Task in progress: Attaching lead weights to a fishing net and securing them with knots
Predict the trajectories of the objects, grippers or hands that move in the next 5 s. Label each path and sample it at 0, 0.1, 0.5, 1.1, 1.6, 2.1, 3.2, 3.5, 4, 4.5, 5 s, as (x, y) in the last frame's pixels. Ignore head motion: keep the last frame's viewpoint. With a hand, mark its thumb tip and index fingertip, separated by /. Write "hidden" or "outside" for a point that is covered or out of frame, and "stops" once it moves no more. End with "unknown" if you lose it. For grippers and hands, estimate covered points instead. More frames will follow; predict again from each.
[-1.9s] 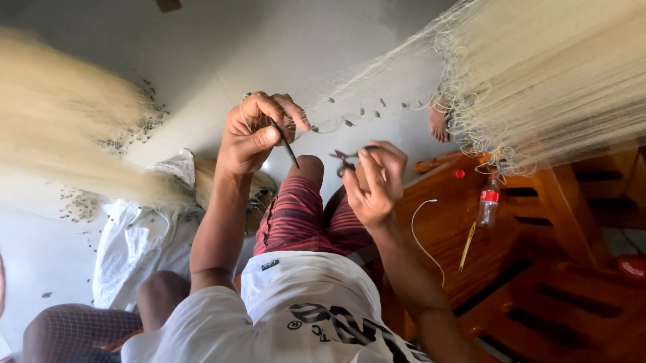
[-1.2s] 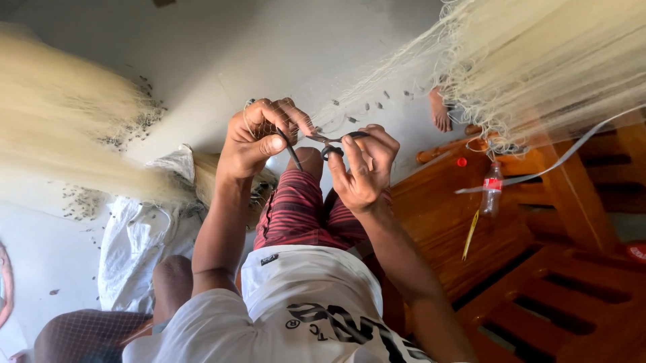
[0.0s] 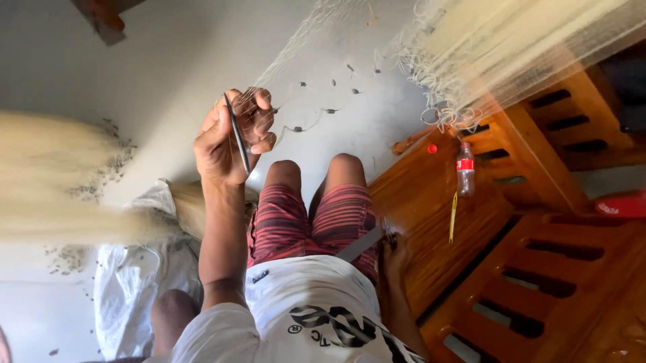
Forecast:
black-handled scissors: (389, 236) (388, 243) (388, 243) (386, 242) (394, 249) (390, 204) (301, 151) (301, 153) (300, 154) (305, 156) (311, 156)
black netting needle: (236, 132) (236, 130) (206, 130) (142, 126) (171, 126) (204, 135) (206, 150) (205, 152) (205, 151) (207, 152) (213, 154)
fishing net with lead weights: (275, 73) (276, 68) (245, 69) (190, 62) (216, 62) (254, 82) (251, 103) (251, 105) (251, 105) (251, 106) (261, 106)
left hand: (226, 111)/(238, 114) (225, 107)/(237, 112) (194, 103)/(208, 113) (126, 98)/(147, 106) (159, 93)/(175, 110) (213, 102)/(219, 116) (209, 121)/(204, 138) (205, 126)/(204, 139) (206, 124)/(206, 140) (208, 126)/(203, 140) (216, 127)/(215, 140)
right hand: (385, 240)/(392, 236) (381, 244)/(389, 241) (385, 243)/(388, 246) (384, 246)/(391, 246) (389, 246)/(400, 248) (384, 214)/(399, 195) (307, 162)/(307, 144) (309, 160)/(305, 144) (306, 160)/(304, 146) (312, 162)/(308, 148) (318, 163)/(319, 149)

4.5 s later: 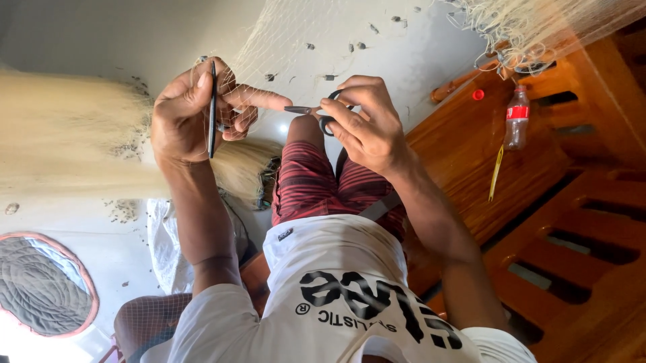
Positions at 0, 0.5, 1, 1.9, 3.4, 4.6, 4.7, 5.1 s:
black-handled scissors: (322, 110) (328, 110) (326, 115) (325, 119) (443, 130) (452, 197) stops
black netting needle: (213, 110) (220, 111) (223, 120) (230, 124) (216, 97) (211, 71) (212, 78) (224, 77)
fishing net with lead weights: (257, 52) (268, 52) (273, 61) (278, 71) (255, 42) (245, 3) (242, 5) (255, 12)
left hand: (209, 80)/(208, 96) (218, 80)/(221, 96) (220, 92)/(231, 98) (228, 96)/(233, 109) (206, 63)/(226, 60) (195, 36)/(206, 56) (197, 35)/(208, 56) (208, 34)/(230, 52)
right hand: (331, 117)/(325, 101) (338, 117)/(339, 101) (334, 119)/(339, 106) (334, 125)/(338, 113) (436, 136)/(451, 125) unknown

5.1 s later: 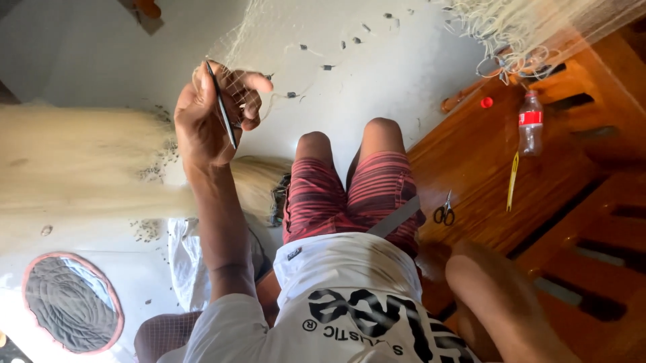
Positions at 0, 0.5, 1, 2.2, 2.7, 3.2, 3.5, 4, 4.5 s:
black-handled scissors: (445, 211) (445, 211) (447, 206) (414, 202) (408, 179) (319, 148) (317, 143) stops
black netting needle: (221, 105) (230, 109) (238, 126) (258, 138) (257, 135) (260, 145) (264, 145) stops
fishing net with lead weights: (247, 45) (263, 55) (269, 68) (289, 81) (287, 81) (292, 90) (293, 89) (299, 91) (297, 92)
left hand: (205, 69)/(226, 82) (220, 80)/(229, 99) (226, 101)/(230, 115) (247, 118)/(260, 124) (250, 112)/(253, 121) (254, 125)/(261, 129) (258, 125)/(267, 132) stops
right hand: (462, 291)/(450, 282) (479, 188)/(480, 187) (444, 207)/(450, 204) (420, 203)/(428, 193) (411, 187)/(425, 162) (339, 148)/(351, 132) (334, 149)/(347, 128) (336, 149)/(345, 131) (335, 148)/(342, 131)

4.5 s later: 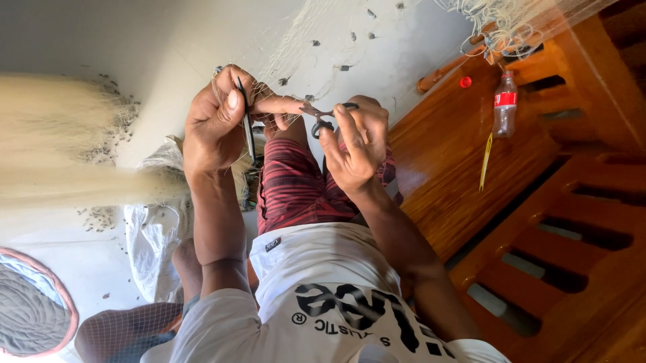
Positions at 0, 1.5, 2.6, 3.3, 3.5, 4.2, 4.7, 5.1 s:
black-handled scissors: (327, 115) (422, 184) (431, 196) stops
black netting needle: (247, 120) hidden (350, 112) (379, 138) (390, 161) (437, 194) (434, 194) (431, 200)
fishing net with lead weights: (285, 55) outside (224, 8) (247, 14) (292, 54) (373, 109) (378, 118) (380, 119)
left hand: (241, 96)/(252, 102) (139, 27)/(164, 47) (157, 67)/(177, 64) (149, 51)/(173, 55) (197, 58)/(215, 59) (270, 95)/(278, 94) (275, 103)/(282, 109) (273, 101)/(285, 107)
right hand: (326, 125)/(336, 105) (427, 176)/(434, 171) (325, 120)/(330, 109) (359, 121)/(357, 119) (373, 157)/(372, 150) (430, 175)/(427, 164) (439, 176)/(432, 167) (440, 182)/(433, 172)

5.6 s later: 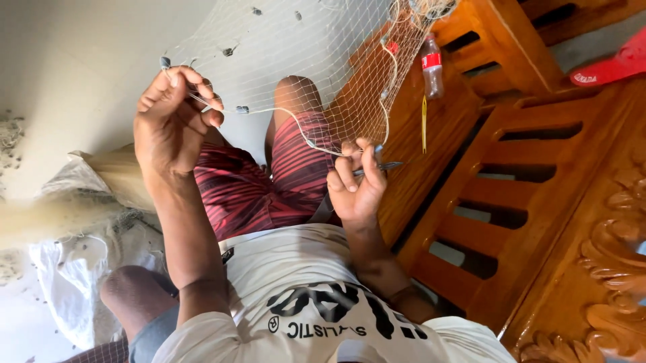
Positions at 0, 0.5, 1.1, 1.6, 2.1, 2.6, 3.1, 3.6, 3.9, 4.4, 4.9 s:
black netting needle: (378, 167) (372, 160) (333, 141) (331, 148) (345, 152) (331, 154) (330, 155) (328, 159) (331, 161) (338, 163) (333, 161)
fishing net with lead weights: (303, 86) (354, 94) (339, 78) (291, 75) (314, 87) (304, 93) (291, 97) (290, 105) (293, 107) (303, 108) (288, 111)
left hand: (179, 77)/(198, 83) (236, 91)/(256, 84) (264, 89)/(301, 63) (221, 77)/(203, 71) (265, 112)/(241, 98) (249, 104)/(268, 97) (241, 98)/(244, 99) (254, 117)/(254, 111) (252, 111)/(251, 107) (279, 142)/(277, 125) (259, 159)/(238, 139)
right hand: (370, 151)/(362, 141) (358, 140)/(350, 128) (313, 119)/(307, 115) (322, 127)/(309, 117) (335, 132)/(324, 129) (318, 138)/(307, 135) (315, 142)/(305, 135) (312, 145)/(300, 140) (312, 147)/(301, 143) (318, 148)/(305, 145) (306, 149)/(295, 149)

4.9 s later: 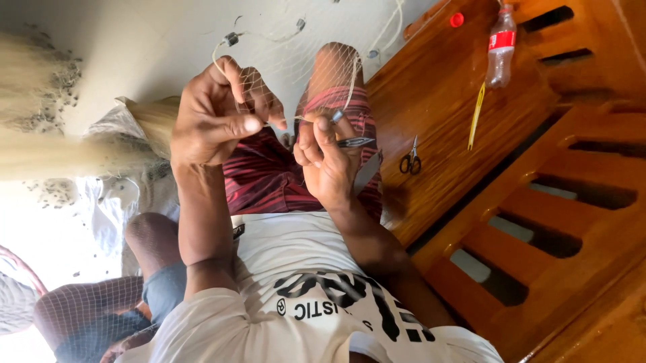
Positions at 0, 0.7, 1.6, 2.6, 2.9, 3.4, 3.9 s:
black netting needle: (349, 142) (330, 138) (363, 131) (381, 77) (369, 108) (378, 92) (387, 86)
fishing net with lead weights: (303, 76) (277, 82) (296, 70) outside (325, 2) (346, 4) (339, 7)
left hand: (258, 128)/(239, 102) (231, 115)/(186, 119) (249, 87)/(207, 77) outside (238, 24)/(233, 8) (282, 32)/(256, 3) (283, 33)/(284, 37)
right hand: (320, 123)/(309, 122) (303, 119)/(289, 126) (330, 110)/(333, 113) (332, 58)/(335, 55) (326, 84)/(333, 73) (339, 63)/(347, 64) (348, 58)/(355, 75)

